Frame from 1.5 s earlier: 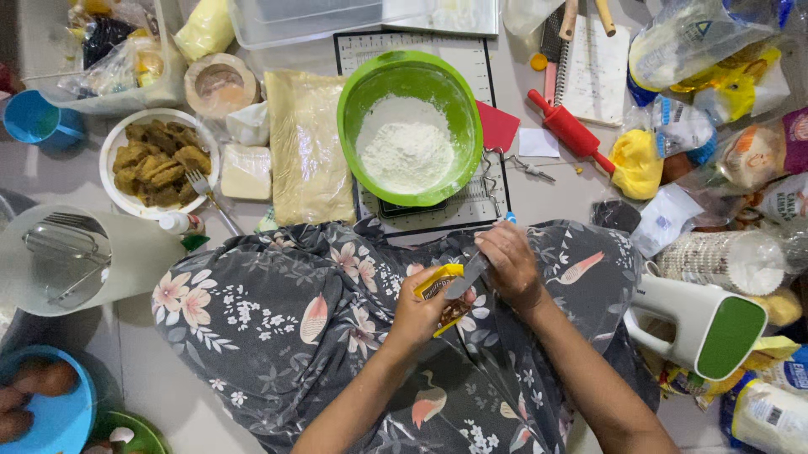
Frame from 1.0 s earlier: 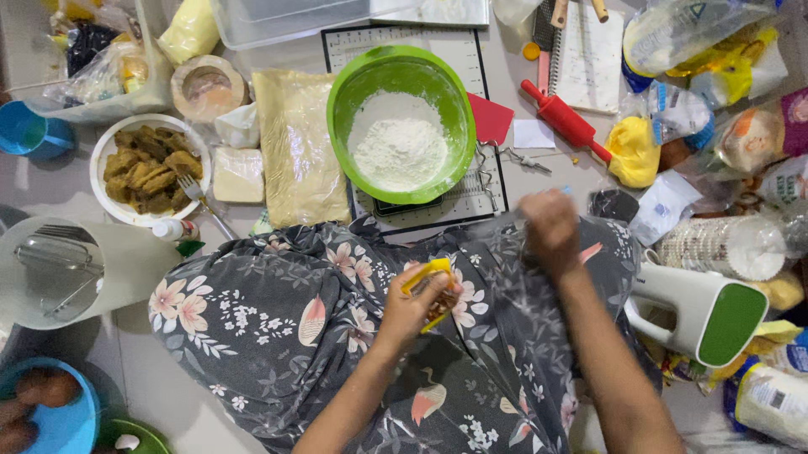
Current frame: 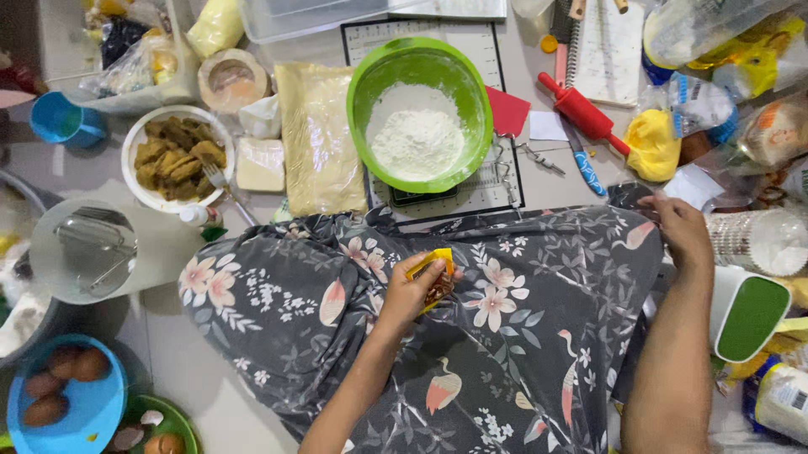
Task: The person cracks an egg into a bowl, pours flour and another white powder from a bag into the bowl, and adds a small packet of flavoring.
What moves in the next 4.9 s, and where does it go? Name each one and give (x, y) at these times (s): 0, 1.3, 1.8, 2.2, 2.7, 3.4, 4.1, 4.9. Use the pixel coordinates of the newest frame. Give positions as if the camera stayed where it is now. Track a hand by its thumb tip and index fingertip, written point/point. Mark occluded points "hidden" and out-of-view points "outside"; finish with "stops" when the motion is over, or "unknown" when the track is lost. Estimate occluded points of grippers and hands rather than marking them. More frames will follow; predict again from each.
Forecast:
yellow flavoring sachet: (433, 280) (455, 263) (446, 268) (429, 272) (421, 268) (423, 281) (443, 272) (446, 265)
left hand: (444, 263)/(450, 264) (451, 242)/(453, 243) (450, 255)/(456, 260) (436, 264)/(441, 267) (428, 266)/(432, 270) (439, 280)/(442, 283) (340, 178)/(339, 164) (262, 82)/(253, 69)
right hand: (656, 193)/(639, 203) (654, 249)/(653, 244) (520, 238)/(515, 225) (452, 250)/(417, 275) (430, 266)/(430, 259) (574, 199)/(598, 178) (440, 253)/(408, 255) (442, 253)/(417, 253)

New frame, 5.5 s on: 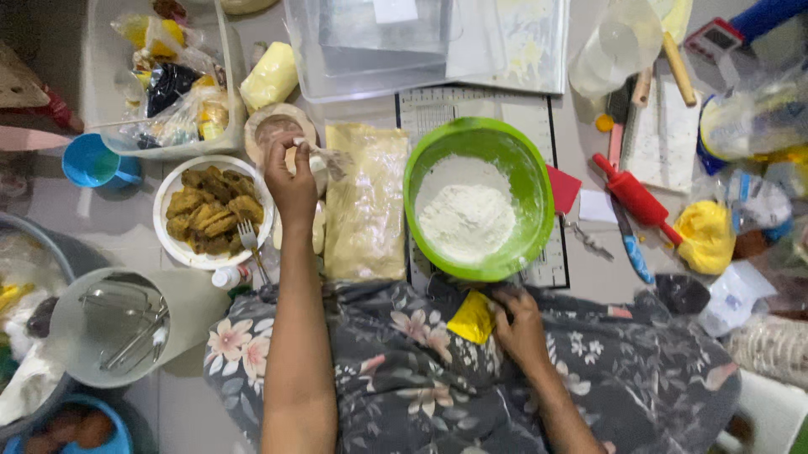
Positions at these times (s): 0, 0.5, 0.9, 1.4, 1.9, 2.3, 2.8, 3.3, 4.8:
small clear plastic bag of powder: (321, 156) (495, 325) (509, 340) (512, 398) (526, 320) (559, 249) (540, 196) (530, 178) (515, 206)
left hand: (309, 144)/(305, 144) (481, 303)/(476, 301) (508, 350)/(503, 355) (509, 424)/(503, 429) (474, 347)/(471, 348) (522, 271)/(515, 233) (523, 224)/(522, 222) (486, 218)/(492, 210) (512, 223)/(514, 216)
right hand: (489, 303)/(489, 293) (491, 353)/(502, 317) (521, 371)/(514, 366) (541, 382)/(524, 374) (585, 318)/(582, 308) (599, 247)/(590, 238) (571, 207)/(572, 189) (582, 188)/(579, 192) (549, 208)/(552, 211)

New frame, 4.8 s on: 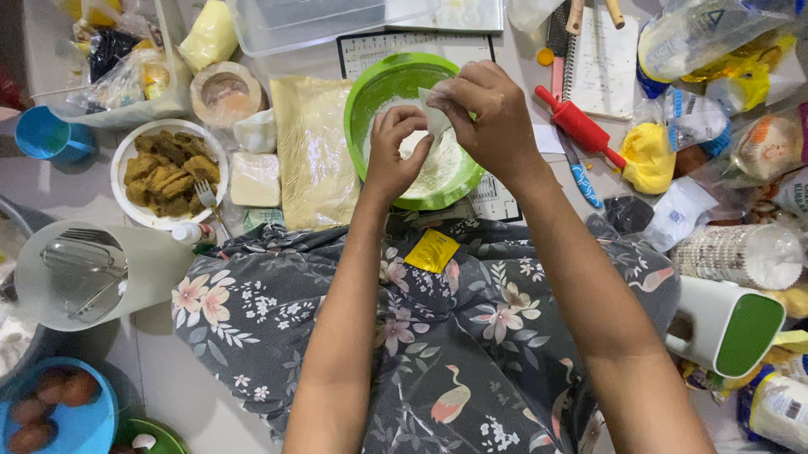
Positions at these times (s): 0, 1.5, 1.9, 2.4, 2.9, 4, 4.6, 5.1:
small clear plastic bag of powder: (427, 116) (435, 103) (443, 102) (435, 125) (437, 132) (444, 133) (546, 197) (546, 197)
left hand: (429, 136)/(429, 128) (425, 146)/(426, 141) (437, 150)/(425, 151) (444, 154)/(425, 145) (432, 162)/(417, 155) (435, 167)/(399, 142) (409, 242)/(402, 239) (398, 239)/(385, 252)
right hand: (434, 95)/(436, 97) (441, 115)/(453, 70) (438, 123)/(447, 117) (435, 135)/(437, 130) (438, 134)/(440, 129) (460, 129)/(459, 127) (448, 236)/(449, 232) (433, 253)/(440, 242)

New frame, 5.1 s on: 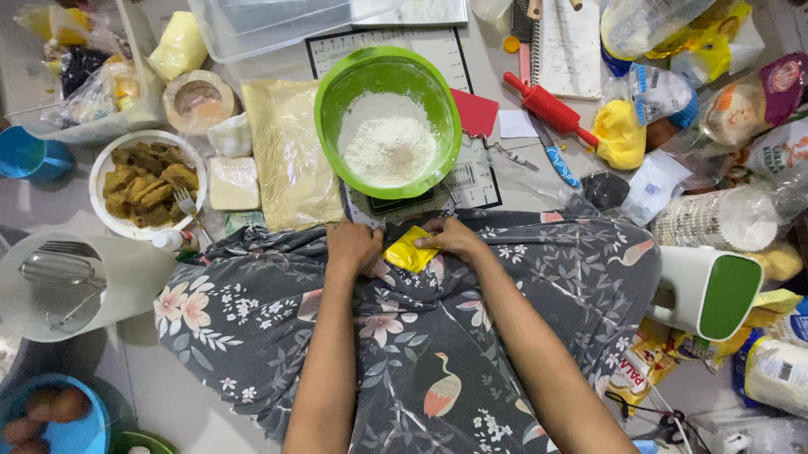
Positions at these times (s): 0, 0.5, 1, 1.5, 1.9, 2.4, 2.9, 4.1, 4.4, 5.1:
yellow flavoring sachet: (412, 250) (434, 187) (410, 119) (405, 118) (407, 115) (413, 113) (413, 107) (416, 111) stops
left hand: (378, 230)/(367, 244) (359, 210)/(367, 224) (345, 225)/(326, 237) (391, 138)/(381, 130) (392, 128)/(385, 128) (396, 133)/(389, 131) (395, 126)/(388, 128) (399, 133)/(393, 132) (396, 133)/(391, 130) (393, 131)/(387, 130)
right hand: (414, 242)/(422, 231) (440, 195)/(441, 175) (423, 125)/(433, 110) (421, 127)/(426, 111) (416, 129)/(425, 112) (418, 129)/(432, 111) (416, 124)/(435, 103) (416, 125)/(431, 108) (410, 130)/(427, 112) (408, 131)/(424, 111)

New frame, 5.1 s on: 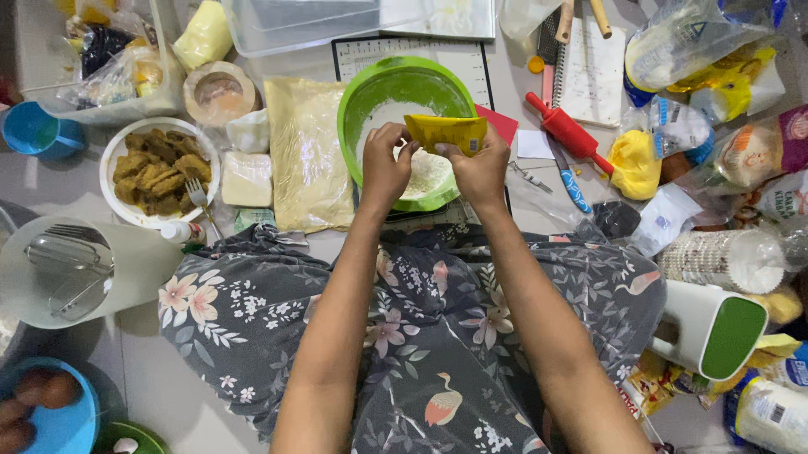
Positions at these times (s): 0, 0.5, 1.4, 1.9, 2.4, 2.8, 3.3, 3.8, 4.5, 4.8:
yellow flavoring sachet: (447, 134) (472, 125) (469, 129) (464, 132) (472, 131) (450, 140) (450, 140) (434, 139) (427, 146) (429, 149)
left hand: (419, 144)/(414, 143) (368, 156)/(343, 144) (379, 183)/(351, 158) (365, 166)/(335, 150) (387, 153)/(382, 138) (405, 158)/(401, 140) (371, 194)/(366, 187) (321, 215)/(321, 213) (363, 183)/(358, 164) (399, 156)/(398, 150)
right hand: (435, 145)/(453, 127) (464, 129)/(477, 122) (464, 131)/(475, 126) (454, 137)/(470, 129) (460, 136)/(478, 129) (448, 147)/(462, 135) (450, 146)/(461, 133) (436, 143)/(446, 133) (431, 149)/(444, 140) (430, 156)/(444, 146)

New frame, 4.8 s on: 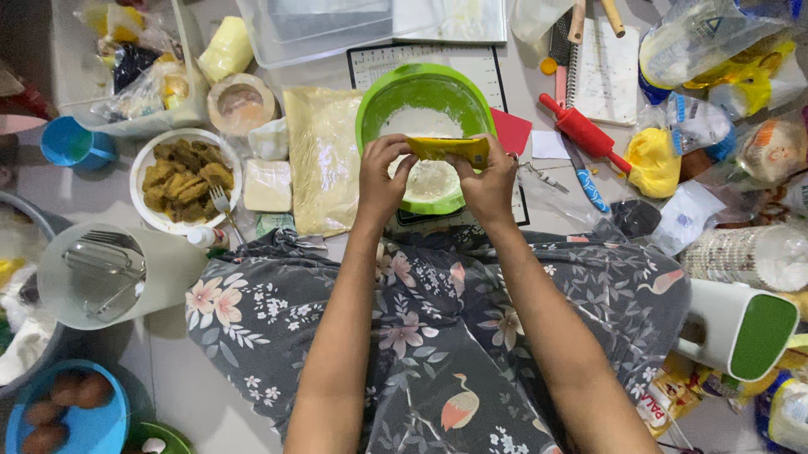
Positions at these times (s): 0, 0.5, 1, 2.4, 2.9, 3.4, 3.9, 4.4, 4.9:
yellow flavoring sachet: (447, 150) (455, 149) (459, 140) (465, 134) (470, 129) (468, 127) stops
left hand: (417, 159)/(417, 152) (426, 158)/(425, 155) (432, 147)/(429, 143) (439, 137)/(437, 135) stops
right hand: (448, 157)/(462, 147) (454, 158)/(471, 146) (457, 149)/(477, 133) (459, 145)/(481, 131) (462, 147)/(472, 133) stops

